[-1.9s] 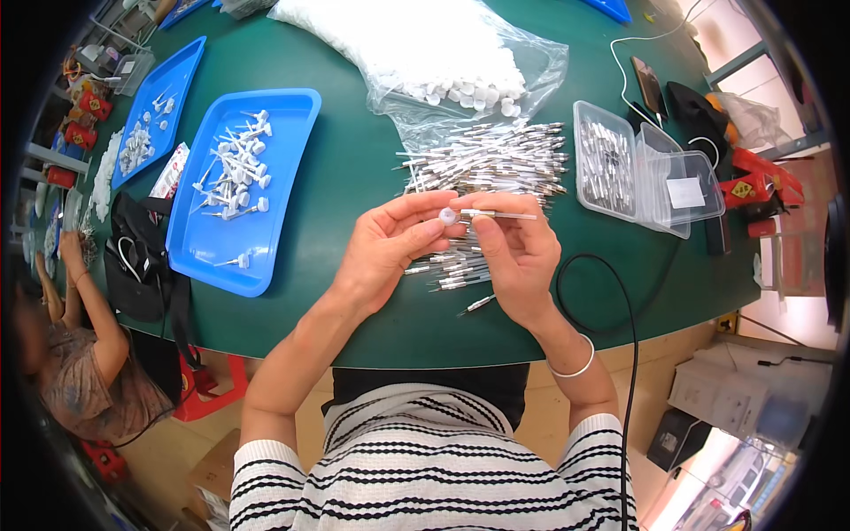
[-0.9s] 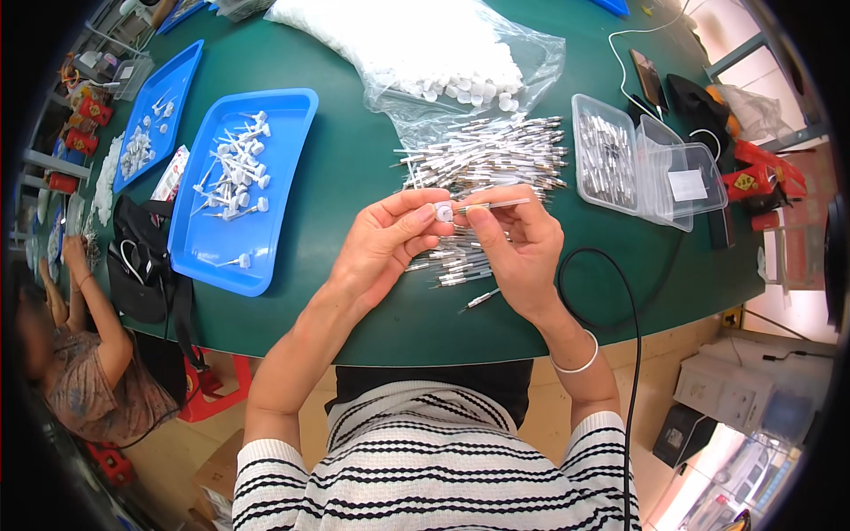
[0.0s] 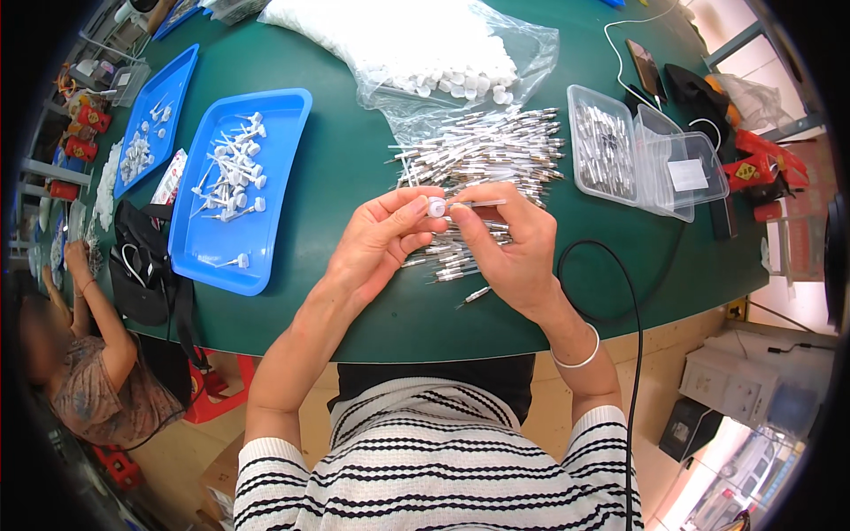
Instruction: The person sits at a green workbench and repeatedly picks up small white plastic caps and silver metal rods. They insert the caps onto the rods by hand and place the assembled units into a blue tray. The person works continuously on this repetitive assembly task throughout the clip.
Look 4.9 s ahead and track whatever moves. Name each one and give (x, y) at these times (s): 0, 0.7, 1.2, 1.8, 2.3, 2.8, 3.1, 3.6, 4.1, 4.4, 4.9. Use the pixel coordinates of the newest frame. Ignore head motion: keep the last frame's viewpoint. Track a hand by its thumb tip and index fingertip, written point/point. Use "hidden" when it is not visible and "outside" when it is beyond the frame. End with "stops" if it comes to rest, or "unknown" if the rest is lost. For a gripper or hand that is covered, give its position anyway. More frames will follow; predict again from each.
thin silver and white rod: (478, 203) (474, 203) (472, 202) (471, 202) (468, 202) (467, 205) (465, 203) (466, 202) (462, 207) (467, 214) (455, 213)

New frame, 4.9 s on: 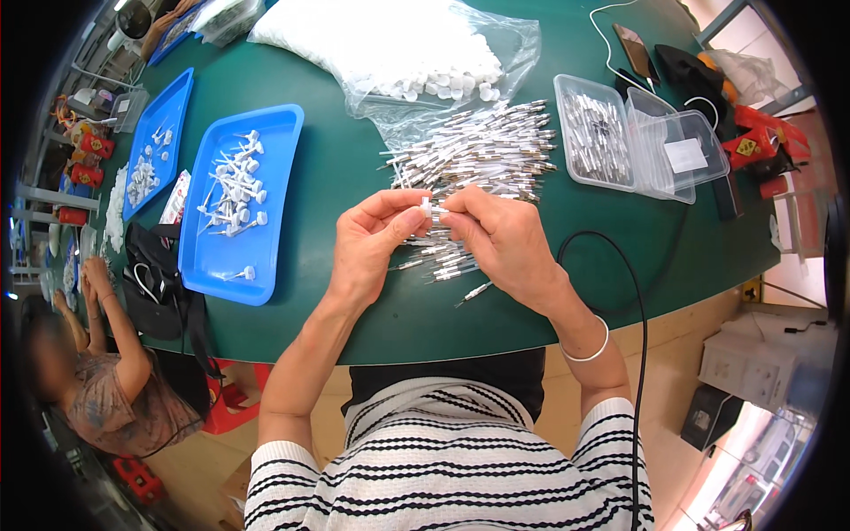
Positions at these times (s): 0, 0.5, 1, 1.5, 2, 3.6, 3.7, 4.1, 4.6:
white plastic cap: (428, 208) (429, 211) (430, 211) (432, 219) (431, 227) (423, 218) stops
thin silver and white rod: (445, 212) (443, 217) (439, 218) (442, 223) hidden (469, 219) (469, 219) (471, 226) (472, 231)
left hand: (416, 213)/(424, 195) (417, 219)/(422, 204) (420, 221)/(419, 205) (422, 231)/(420, 212) (428, 243)/(426, 220) (414, 214)/(418, 211) (412, 213)/(417, 209) (417, 225)/(410, 215) (421, 224)/(421, 218)
right hand: (450, 220)/(459, 216) (450, 225)/(461, 223) (446, 226)/(458, 222) (449, 229)/(451, 230) (447, 232)/(444, 236) (445, 226)/(443, 214) (446, 225)/(444, 214) (445, 225)/(446, 215) (449, 221)/(451, 212)

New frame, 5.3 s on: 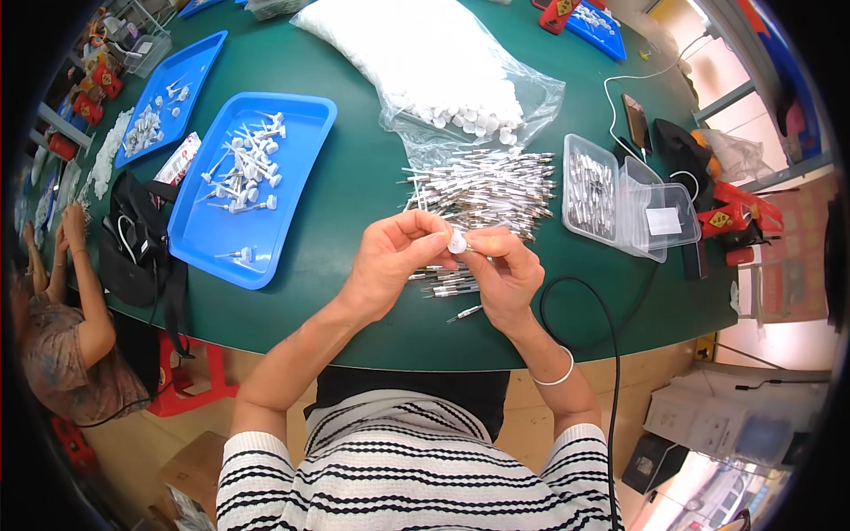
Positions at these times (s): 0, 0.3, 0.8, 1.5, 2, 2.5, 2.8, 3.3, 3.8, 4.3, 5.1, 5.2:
white plastic cap: (456, 242) (456, 237) (448, 248) (456, 246) (228, 205) (264, 219) stops
thin silver and white rod: (483, 255) (482, 250) (477, 257) hidden hidden (241, 210) stops
thin silver and white rod: (469, 312) (469, 312) (469, 312) (469, 312) (473, 311) (468, 314) (489, 292) (475, 204) (471, 218) (493, 223) (486, 235) (488, 234)
left hand: (442, 238)/(449, 236) (438, 236)/(436, 221) (437, 238)/(437, 241) (446, 231)/(443, 248) (234, 203)/(222, 204) (457, 134)/(456, 130) (466, 128)/(462, 124) (450, 208)/(457, 193) (438, 197)/(444, 194) (455, 215)/(459, 209) (448, 240)/(449, 243) (448, 241)/(450, 244)
right hand: (458, 254)/(469, 243) (458, 253)/(468, 241) (452, 260)/(457, 249) (454, 258)/(456, 242) (496, 317)/(489, 303) (487, 328)/(482, 312) (502, 302)/(503, 295) (489, 212)/(481, 212) (497, 210)/(484, 200) (469, 229)/(477, 212) (469, 250)/(469, 237) (472, 251)/(470, 237)

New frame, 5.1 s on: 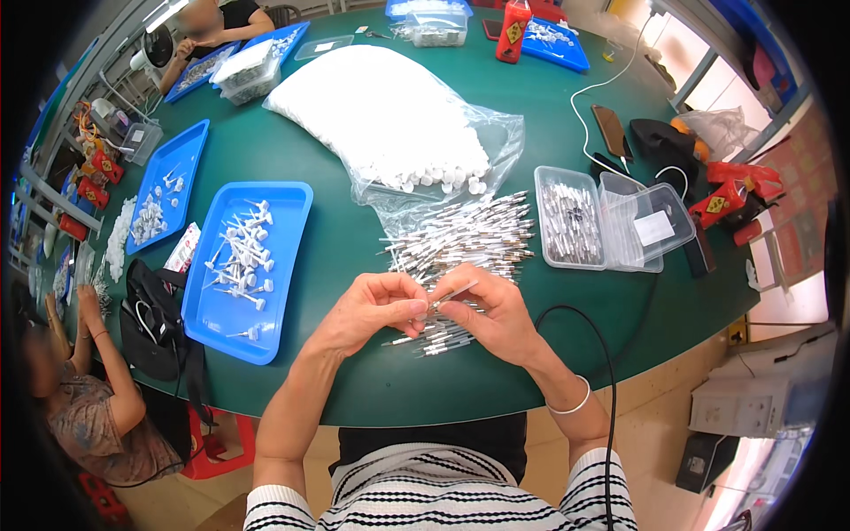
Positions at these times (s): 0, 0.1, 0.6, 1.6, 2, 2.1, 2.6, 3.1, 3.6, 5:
white plastic cap: hidden hidden (406, 303) (426, 278) stops
thin silver and white rod: (456, 293) (457, 293) (484, 275) (465, 271) (463, 272) (461, 272) (460, 273) (456, 276) (453, 277) (450, 281)
left hand: (422, 303)/(426, 305) (422, 305)/(426, 306) (407, 287)/(415, 288) (412, 276)/(426, 264) stops
right hand: (442, 310)/(439, 299) (444, 311)/(439, 299) (468, 288)/(464, 277) (448, 279)/(453, 271) (446, 280)/(451, 269) (446, 279)/(451, 270) (443, 282)/(450, 273) stops

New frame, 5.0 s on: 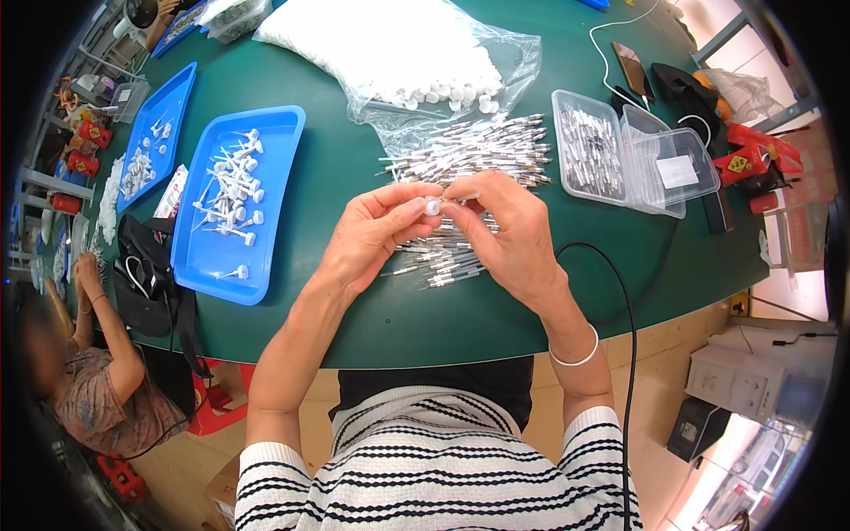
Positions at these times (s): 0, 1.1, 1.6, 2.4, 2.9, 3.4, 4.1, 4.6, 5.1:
thin silver and white rod: (460, 199) (464, 193) (464, 193) (448, 204) (450, 208) (450, 209) (446, 211) (457, 209) (469, 208)
left hand: (421, 200)/(434, 190) (421, 202)/(432, 189) (419, 202)/(431, 190) (421, 204)/(426, 178) (425, 207)/(430, 187) (425, 209)/(430, 190) (429, 216)/(431, 196) (434, 229)/(440, 205) (421, 213)/(422, 197)
right hand: (453, 207)/(455, 195) (450, 204)/(455, 194) (448, 203)/(457, 195) (458, 209)/(456, 199) (455, 212)/(463, 211) (455, 214)/(463, 215) (448, 215)/(455, 214) (450, 220)/(440, 219) (451, 212)/(445, 200)

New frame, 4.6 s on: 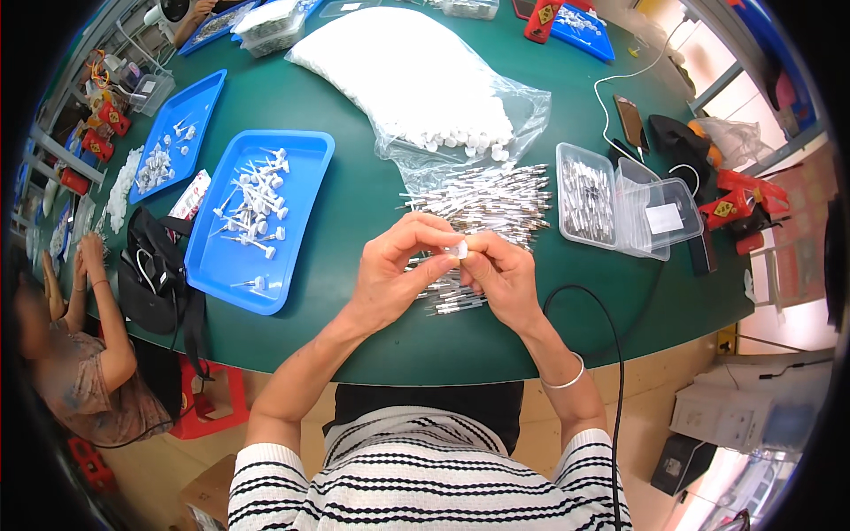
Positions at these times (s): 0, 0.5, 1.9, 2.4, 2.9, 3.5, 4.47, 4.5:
thin silver and white rod: (470, 245) (480, 245) (481, 257) stops
left hand: (450, 261)/(458, 240) (440, 246)/(442, 232) (441, 251)/(435, 247) (439, 250)/(435, 248) (434, 245)/(430, 242) (437, 252)/(434, 247) (445, 246)/(446, 244) (445, 246)/(446, 244)
right hand: (463, 254)/(454, 252) (465, 248)/(460, 236) (461, 252)/(466, 244) (458, 260)/(459, 250) (461, 256)/(465, 247) stops

